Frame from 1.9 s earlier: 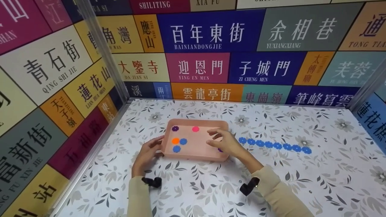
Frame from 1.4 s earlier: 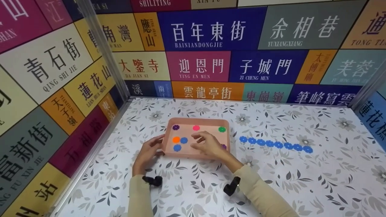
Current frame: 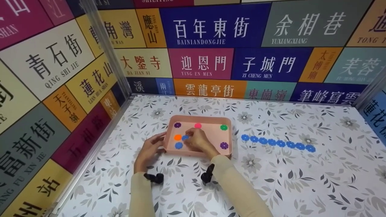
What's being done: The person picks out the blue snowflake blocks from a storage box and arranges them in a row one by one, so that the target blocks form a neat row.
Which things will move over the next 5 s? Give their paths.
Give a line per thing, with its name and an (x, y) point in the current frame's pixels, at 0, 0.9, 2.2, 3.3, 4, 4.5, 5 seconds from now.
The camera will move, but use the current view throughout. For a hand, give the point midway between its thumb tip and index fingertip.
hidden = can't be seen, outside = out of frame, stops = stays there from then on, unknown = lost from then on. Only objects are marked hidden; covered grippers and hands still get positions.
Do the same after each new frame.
blue snowflake block: (185, 138) (185, 138) (186, 139) (210, 130) (248, 125) (277, 125) (306, 133)
right hand: (189, 135) (188, 136) (189, 138) (213, 128) (250, 123) (281, 123) (308, 131)

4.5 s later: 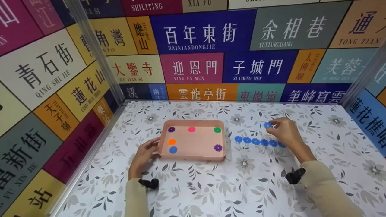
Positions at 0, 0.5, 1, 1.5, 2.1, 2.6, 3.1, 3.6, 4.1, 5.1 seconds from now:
blue snowflake block: (268, 125) (296, 132) (310, 144) (311, 147) stops
right hand: (272, 123) (298, 130) (312, 141) (315, 144) (288, 128) (245, 125) (212, 133) (190, 140) (179, 146) (176, 147)

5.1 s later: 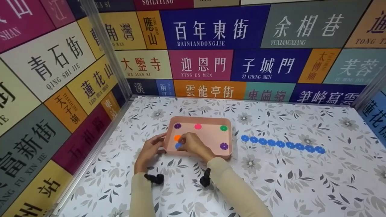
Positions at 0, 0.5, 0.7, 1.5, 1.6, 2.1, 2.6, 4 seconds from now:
blue snowflake block: (179, 146) (179, 146) (180, 147) (192, 141) (195, 139) (216, 134) (239, 132) (325, 141)
right hand: (181, 143) (182, 144) (183, 145) (194, 137) (197, 136) (218, 131) (242, 130) (326, 139)

